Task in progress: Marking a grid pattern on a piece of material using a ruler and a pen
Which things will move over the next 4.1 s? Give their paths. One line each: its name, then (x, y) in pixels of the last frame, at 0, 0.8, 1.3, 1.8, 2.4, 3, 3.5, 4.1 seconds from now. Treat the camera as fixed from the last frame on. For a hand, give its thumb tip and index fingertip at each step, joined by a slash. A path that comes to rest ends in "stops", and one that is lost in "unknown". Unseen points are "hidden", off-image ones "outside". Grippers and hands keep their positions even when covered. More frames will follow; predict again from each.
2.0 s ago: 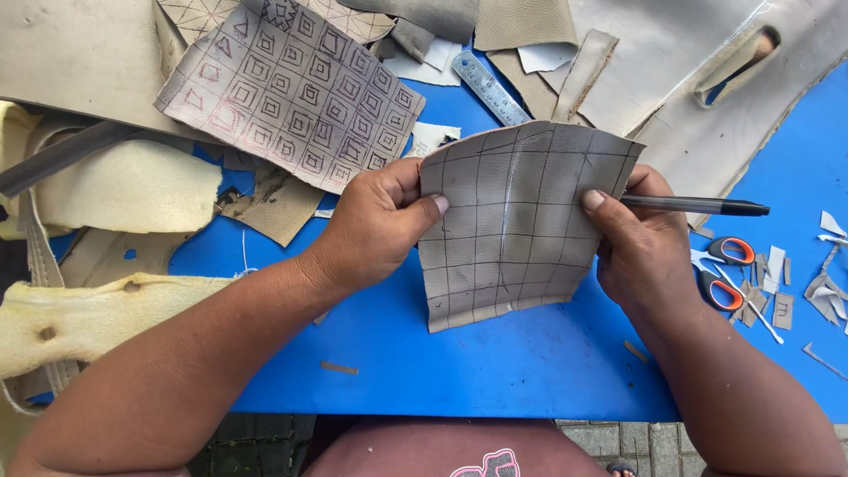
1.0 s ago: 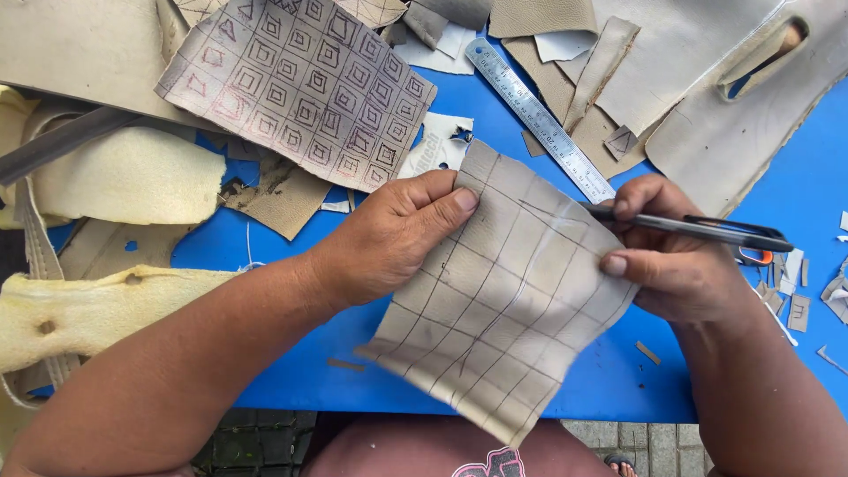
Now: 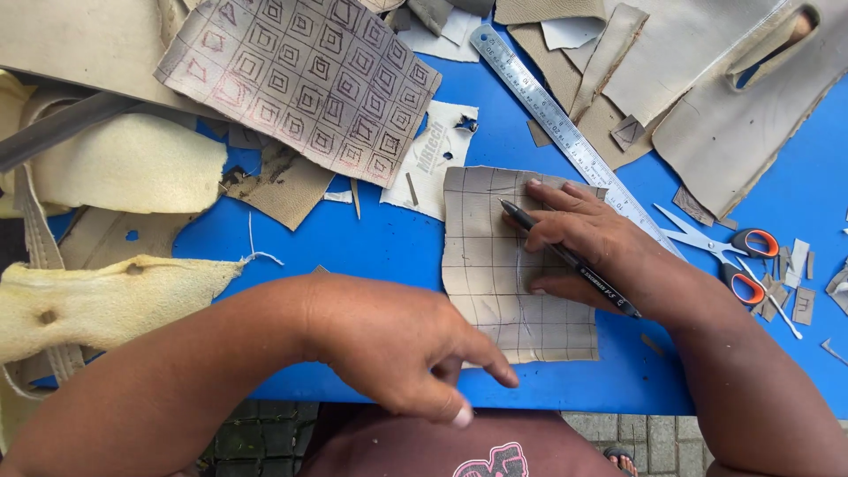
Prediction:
grid-marked beige leather piece: (519, 265) (515, 261) (519, 252) (529, 236) stops
black ballpoint pen: (571, 260) (573, 326) (573, 282) (577, 281) (560, 280) (574, 254) (545, 258) (540, 256)
left hand: (460, 415)/(519, 390) (421, 218)/(458, 179) (437, 218)/(468, 168) (433, 254)/(463, 177) (425, 249)/(458, 216) (413, 232)/(445, 207) (409, 224)/(446, 213) (406, 223)/(444, 206)
right hand: (540, 283)/(534, 253) (530, 361)/(531, 325) (534, 331)/(540, 267) (536, 314)/(541, 271) (520, 278)/(515, 260) (506, 256)/(513, 240) (482, 250)/(488, 237) (479, 247)/(483, 235)

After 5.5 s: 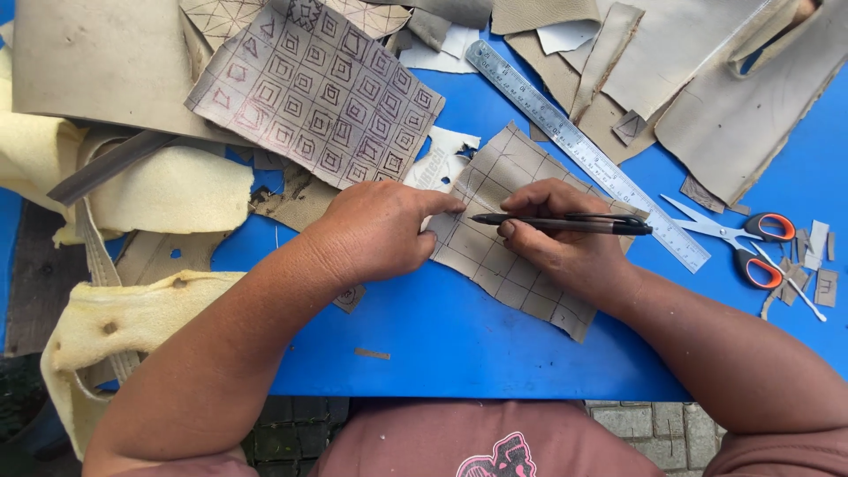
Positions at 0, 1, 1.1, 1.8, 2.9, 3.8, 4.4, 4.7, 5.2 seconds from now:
grid-marked beige leather piece: (533, 232) (533, 232) (533, 232) (533, 232) (533, 232) (515, 212) (517, 225) stops
black ballpoint pen: (562, 223) (544, 238) (544, 239) (560, 235) (582, 233) (582, 205) (544, 186) (530, 188) (534, 187)
left hand: (426, 227)/(449, 198) (429, 225)/(451, 203) (431, 227)/(452, 202) (429, 227)/(450, 204) (427, 222)/(447, 200) (461, 291)/(440, 218) (458, 294)/(447, 217) (457, 289)/(444, 222) (455, 285)/(443, 220)
right hand: (499, 219)/(502, 199) (487, 232)/(492, 222) (484, 234)/(488, 225) (496, 231)/(501, 223) (523, 236)/(523, 234) (522, 200)/(524, 188) (482, 186)/(484, 176) (473, 189)/(473, 177) (474, 195)/(475, 187)

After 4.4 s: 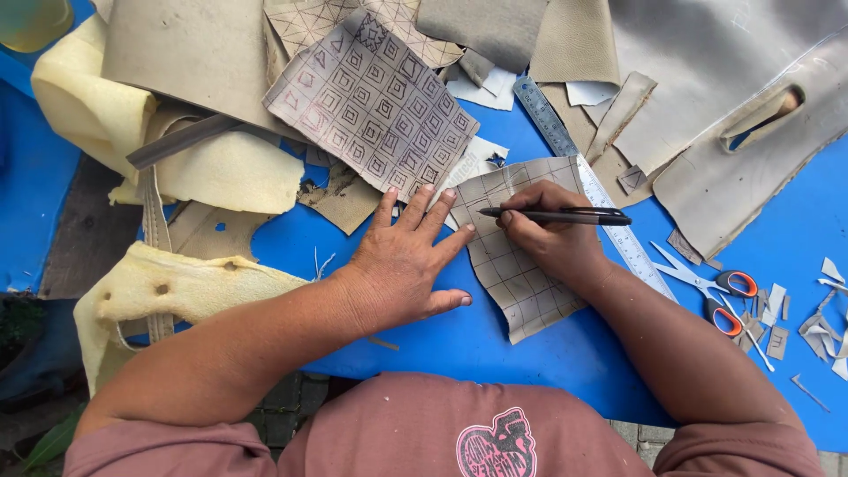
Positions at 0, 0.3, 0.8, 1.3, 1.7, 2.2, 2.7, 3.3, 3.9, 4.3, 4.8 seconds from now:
black ballpoint pen: (555, 216) (543, 216) (547, 216) (552, 217) (552, 218) (560, 191) (551, 272) (555, 268) (581, 259) (592, 235) (550, 217)
left hand: (466, 299)/(466, 230) (467, 294)/(462, 234) (466, 290)/(461, 232) (465, 289)/(463, 232) (462, 288)/(463, 232) (468, 332)/(479, 264) (476, 339)/(477, 257) (474, 338)/(475, 259) (472, 334)/(477, 257) (475, 324)/(469, 249) (475, 313)/(467, 234)
right hand: (502, 208)/(505, 200) (494, 209)/(495, 199) (493, 214)/(495, 208) (498, 222)/(500, 218) (503, 224)/(502, 222) (515, 172)/(512, 165) (504, 256)/(510, 246) (513, 246)/(516, 240) (527, 239)/(529, 230) (533, 226)/(537, 216) (500, 207)/(502, 200)

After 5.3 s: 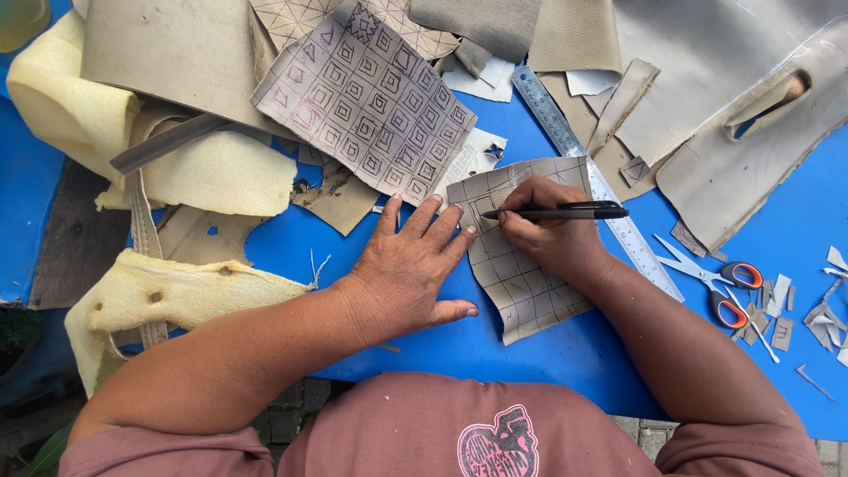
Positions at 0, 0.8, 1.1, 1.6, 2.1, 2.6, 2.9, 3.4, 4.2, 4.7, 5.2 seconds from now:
black ballpoint pen: (555, 213) (559, 213) (577, 209) (563, 254) (557, 256) (566, 252) (579, 210) (559, 209) (564, 208) (572, 210) (547, 231)
left hand: (473, 312)/(467, 234) (474, 310)/(468, 234) (474, 311)/(468, 231) (474, 329)/(478, 252) (472, 327)/(477, 252) (473, 325)/(477, 252) (475, 329)/(481, 252) (470, 325)/(478, 251) stops
right hand: (497, 207)/(504, 203) (506, 218)/(506, 216) (518, 209)/(519, 206) (513, 237)/(520, 230) (508, 238)/(516, 232) (517, 232)/(522, 226) (524, 201)/(525, 194) (505, 198)/(509, 193) (506, 202)/(511, 200) (516, 209)/(517, 205) (495, 213)/(504, 208)

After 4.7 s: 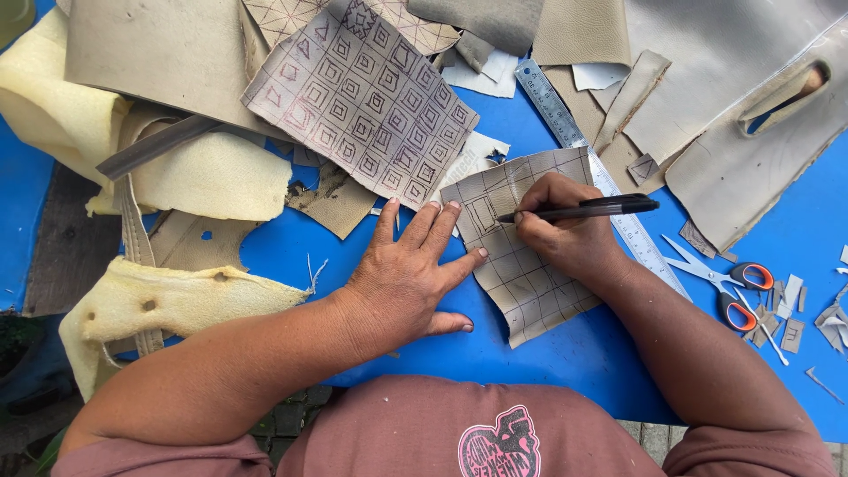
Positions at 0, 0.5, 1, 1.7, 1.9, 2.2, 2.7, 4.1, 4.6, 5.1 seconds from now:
black ballpoint pen: (576, 211) (551, 233) (551, 228) (591, 196) (590, 188) (578, 203) (551, 228) (552, 229) (558, 225) (554, 222)
right hand: (519, 210)/(520, 206) (496, 214)/(506, 209) (502, 209)/(510, 204) (538, 166)/(541, 156) (538, 163)/(538, 156) (525, 187)/(532, 180) (501, 212)/(506, 205) (502, 217)/(506, 208) (506, 211)/(513, 205) (505, 205)/(511, 201)

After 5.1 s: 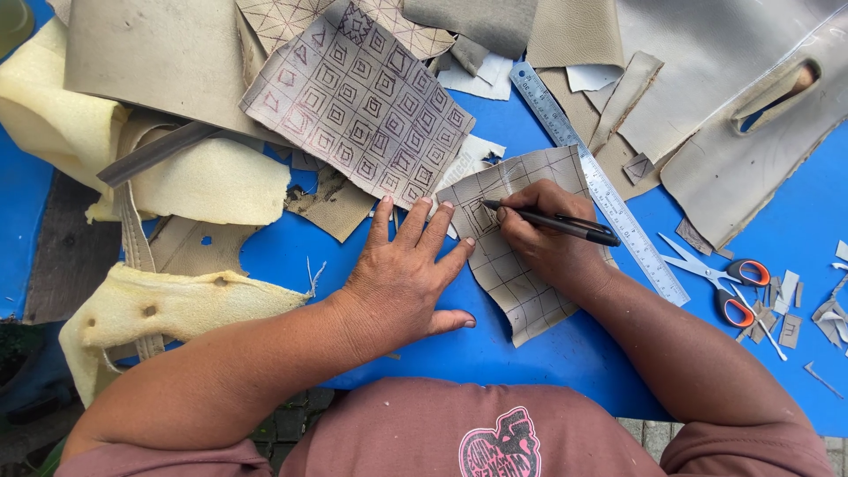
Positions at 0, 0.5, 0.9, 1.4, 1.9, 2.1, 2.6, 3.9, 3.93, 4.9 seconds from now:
black ballpoint pen: (551, 221) (555, 237) (551, 236) (559, 229) (559, 234) (556, 239) (559, 235) (562, 239) (563, 239) (600, 205)
right hand: (502, 206)/(508, 202) (501, 222)/(506, 216) (499, 221)/(502, 215) (508, 213)/(513, 207) (505, 221)/(509, 217) (503, 227)/(506, 219) (508, 221)/(512, 215) (513, 224)/(516, 220) (512, 226)/(514, 222) (535, 192)/(552, 174)

